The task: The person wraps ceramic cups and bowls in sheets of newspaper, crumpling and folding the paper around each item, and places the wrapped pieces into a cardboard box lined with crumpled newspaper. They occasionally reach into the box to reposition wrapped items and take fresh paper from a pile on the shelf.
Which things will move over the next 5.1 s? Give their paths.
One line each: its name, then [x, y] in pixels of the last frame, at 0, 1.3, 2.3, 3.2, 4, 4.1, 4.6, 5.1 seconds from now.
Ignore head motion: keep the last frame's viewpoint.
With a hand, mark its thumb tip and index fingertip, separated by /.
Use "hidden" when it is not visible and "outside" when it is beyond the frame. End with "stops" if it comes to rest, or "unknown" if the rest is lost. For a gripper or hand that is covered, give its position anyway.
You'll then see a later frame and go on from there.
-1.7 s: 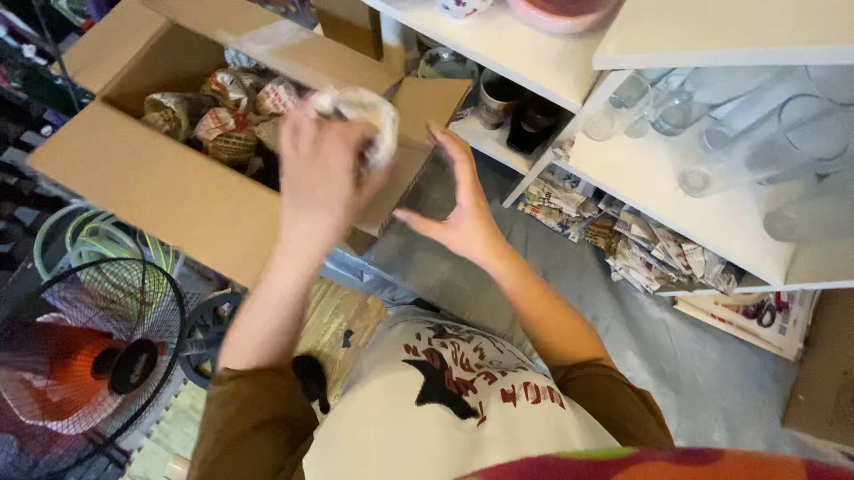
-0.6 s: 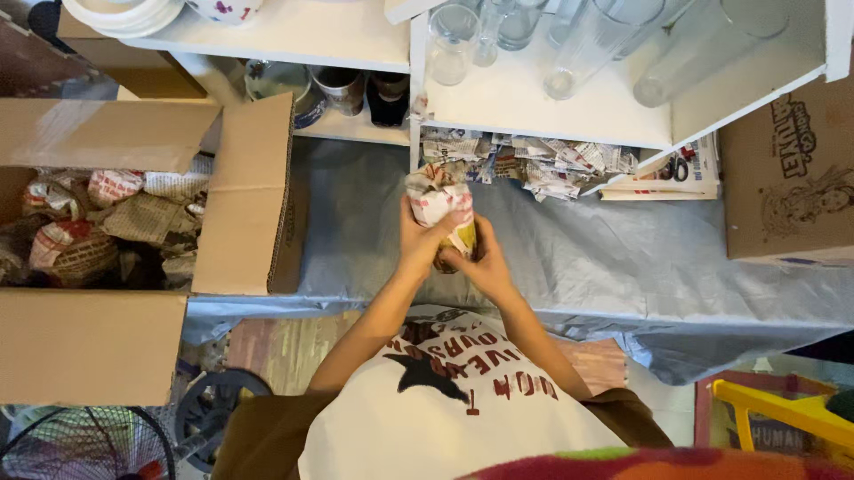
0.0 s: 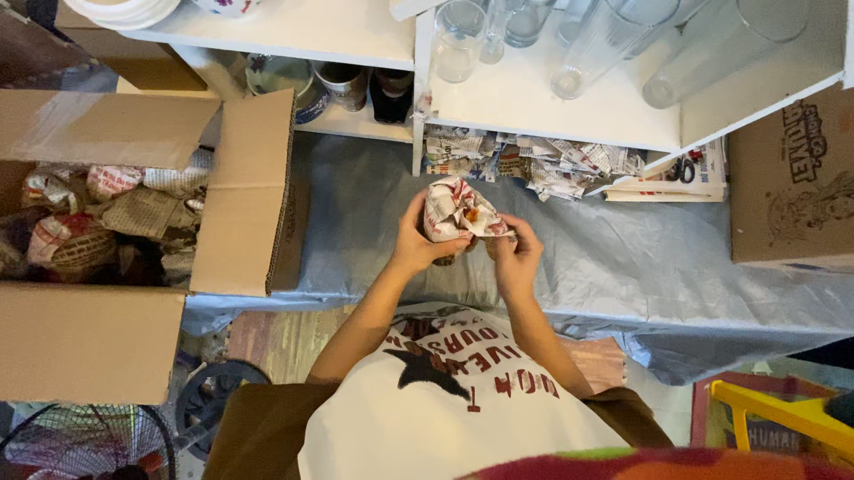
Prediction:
newspaper sheet with red and yellow print: [460, 216] [470, 234] [451, 201] [395, 207] [393, 216] [391, 217] [395, 219] [397, 222]
clear glass with red logo: hidden hidden hidden [521, 87] [523, 66] stops
tall clear glass: [603, 43] [603, 43] [603, 43] [603, 43] [603, 43] [603, 43] [631, 47] [651, 42]
left hand: [463, 243]/[442, 191] [419, 209]/[443, 214] [407, 195]/[422, 194] [345, 208]/[362, 200] [346, 213]/[360, 209] [345, 215]/[360, 210] stops
right hand: [496, 229]/[498, 216] [530, 188]/[534, 179] [440, 246]/[438, 223] [494, 113]/[533, 61] [518, 96]/[583, 68] [573, 83]/[627, 85] [571, 85]/[633, 48] [594, 88]/[662, 55]

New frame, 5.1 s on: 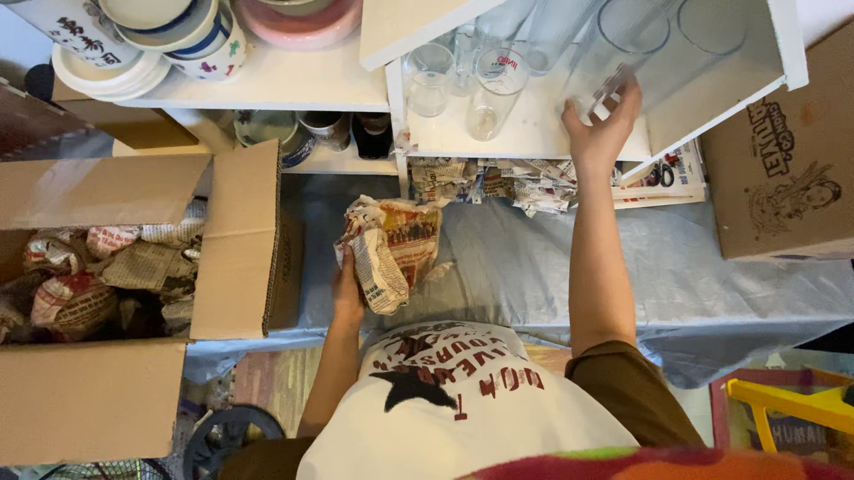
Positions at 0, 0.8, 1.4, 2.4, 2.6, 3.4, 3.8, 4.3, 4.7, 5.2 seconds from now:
newspaper sheet with red and yellow print: [392, 251] [395, 250] [397, 248] [392, 248] [393, 242] [393, 235] [403, 235] [425, 234] [446, 265] [460, 253]
clear glass with red logo: [495, 93] [495, 93] [495, 93] [521, 80] [530, 70] [522, 81] stops
tall clear glass: [612, 61] [614, 62] [612, 60] [594, 66] stops
small slender clear glass: [463, 63] [463, 63] [463, 63] [463, 63] [463, 63] [481, 56] [438, 53] [436, 81] stops
left hand: [347, 249]/[361, 247] [350, 247]/[366, 244] [351, 245]/[367, 247] [347, 247]/[362, 246] [347, 240]/[364, 239] [339, 235]/[366, 226] [346, 235]/[372, 227] [357, 230]/[384, 219] [401, 231]/[409, 225] [397, 250]/[380, 239]
right hand: [567, 106]/[626, 71] [566, 108]/[614, 74] [558, 105]/[621, 78] [518, 87]/[530, 81] [533, 79]/[541, 72] [494, 60]/[498, 57] [449, 49]/[449, 40] [476, 117]/[491, 88] [467, 263]/[466, 255] [510, 256]/[509, 247]

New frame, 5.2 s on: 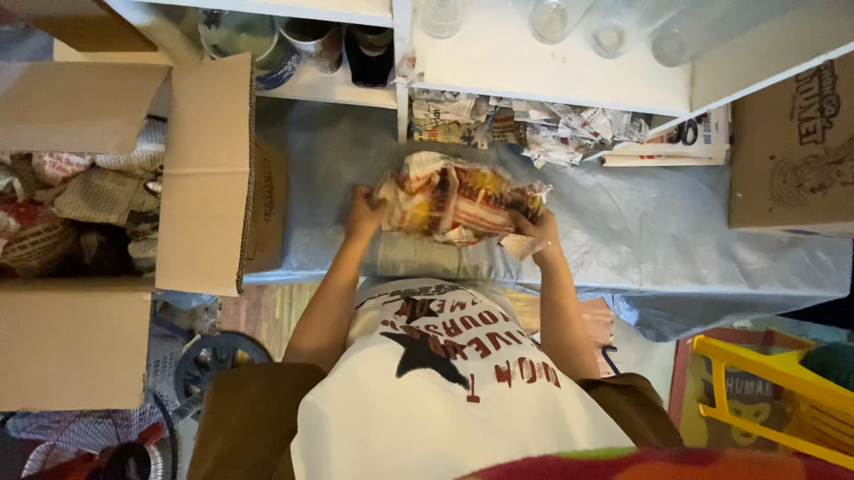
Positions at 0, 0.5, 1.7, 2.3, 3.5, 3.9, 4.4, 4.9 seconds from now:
newspaper sheet with red and yellow print: [456, 200] [434, 201] [423, 206] [423, 202] [398, 195] [394, 198] [393, 205] [399, 209]
left hand: [390, 191]/[372, 178] [432, 248]/[416, 180] [410, 183]/[395, 165] [382, 141]/[375, 139] [358, 209]/[368, 169] [387, 221]/[378, 235] [396, 258]/[358, 215] [373, 258]/[382, 227]
right hand: [508, 207]/[508, 198] [451, 204]/[436, 198] [408, 255]/[404, 214] [421, 261]/[408, 218] [407, 210]/[391, 195] [413, 198]/[396, 188] [368, 239]/[356, 216] [437, 226]/[406, 219]

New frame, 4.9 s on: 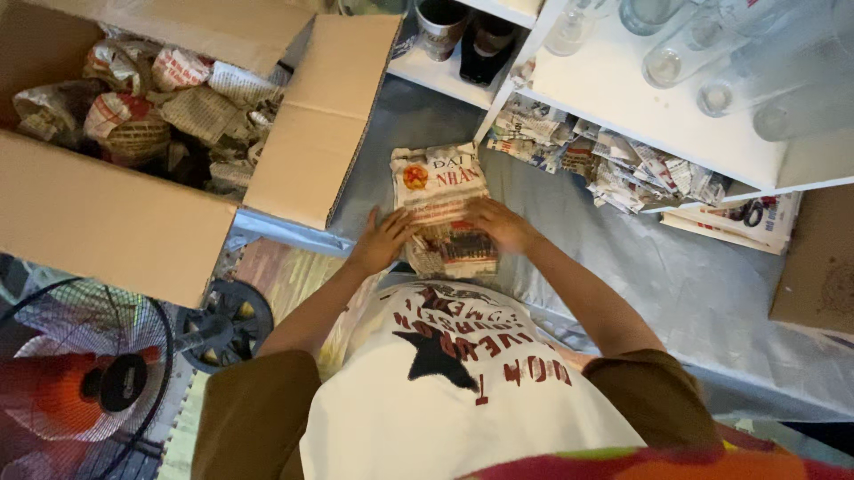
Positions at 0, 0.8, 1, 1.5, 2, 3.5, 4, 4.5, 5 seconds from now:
left hand: [404, 248]/[422, 221] [408, 206]/[400, 209] [398, 207]/[393, 212] [396, 212]/[388, 219] [435, 216]/[428, 181] [439, 226]/[431, 191] [444, 195]/[429, 188] [436, 191]/[422, 187] [454, 216]/[457, 186]
right hand: [475, 235]/[449, 219] [472, 192]/[480, 209] [468, 184]/[478, 191] [409, 233]/[416, 187] [414, 238]/[414, 191] [477, 209]/[474, 223] [478, 215]/[484, 206] [437, 232]/[447, 196] [455, 216]/[465, 186]

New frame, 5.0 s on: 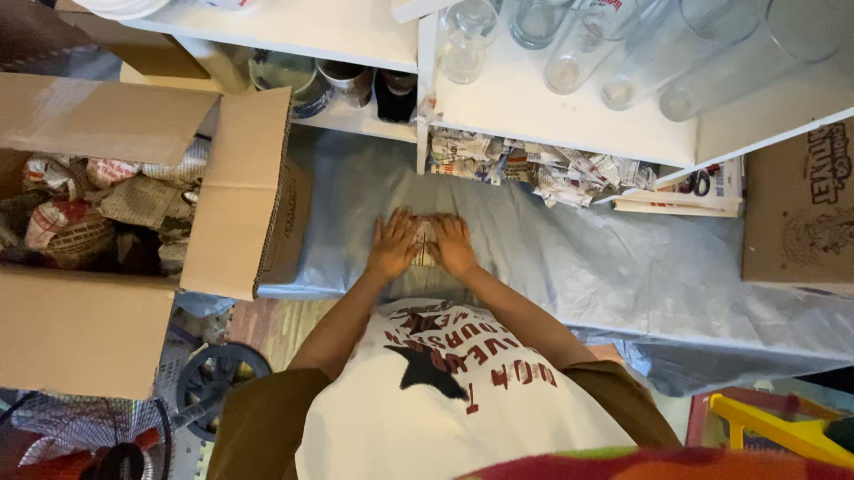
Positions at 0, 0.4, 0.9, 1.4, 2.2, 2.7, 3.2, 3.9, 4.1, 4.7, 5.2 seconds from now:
newspaper sheet with red and yellow print: [424, 240] [453, 242] [462, 160] hidden hidden hidden hidden hidden hidden hidden hidden
crumpled newspaper sheet with red lettering: [69, 232] [69, 232] [69, 232] [69, 232] [69, 232] [69, 232] [69, 232] [123, 207] [119, 206] [443, 209] [478, 234]
left hand: [424, 240]/[421, 210] [460, 171]/[461, 144] [429, 138]/[440, 122] [422, 183]/[440, 179] [460, 128]/[462, 126] [421, 203]/[432, 201] [215, 314]/[223, 293] [128, 199]/[72, 178] [153, 230]/[89, 179] [428, 217]/[416, 196] [461, 232]/[458, 221]
right hand: [424, 240]/[426, 210] [451, 239]/[463, 218] [454, 116]/[462, 95] [439, 100]/[448, 73] [468, 142]/[484, 129] [488, 134]/[526, 122] [315, 212]/[296, 197] [256, 233]/[229, 198] [263, 232]/[234, 194] [447, 229]/[451, 165] [469, 250]/[491, 209]

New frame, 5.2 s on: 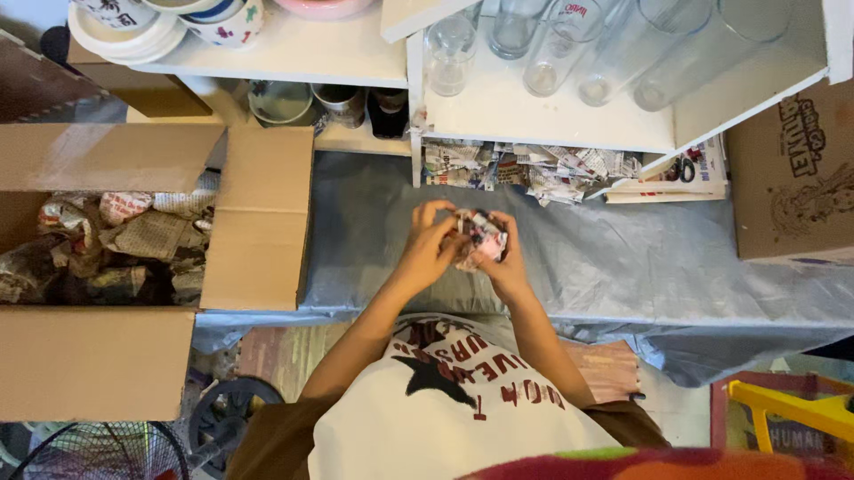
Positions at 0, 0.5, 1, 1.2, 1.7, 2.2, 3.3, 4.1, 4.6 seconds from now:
crumpled newspaper sheet with red lettering: [479, 239] [467, 240] [462, 230] [451, 234] [450, 241] [462, 243] [456, 249] [435, 233] [471, 213]
blue ceramic cup with white interior: hidden hidden hidden hidden hidden [466, 245] [517, 138] [411, 174] [288, 139]
left hand: [462, 239]/[459, 228] [455, 215]/[453, 213] [456, 261]/[450, 232] [451, 254]/[447, 240] [472, 280]/[472, 256] [450, 256]/[462, 225] [434, 248]/[413, 215] [424, 264]/[411, 237] [431, 276]/[417, 237]
right hand: [472, 254]/[489, 214] [481, 237]/[463, 219] [486, 218]/[464, 208] [473, 213]/[462, 206] [480, 232]/[483, 223] [478, 246]/[481, 229] [538, 161]/[547, 119] [434, 212]/[424, 200] [304, 175]/[298, 166]

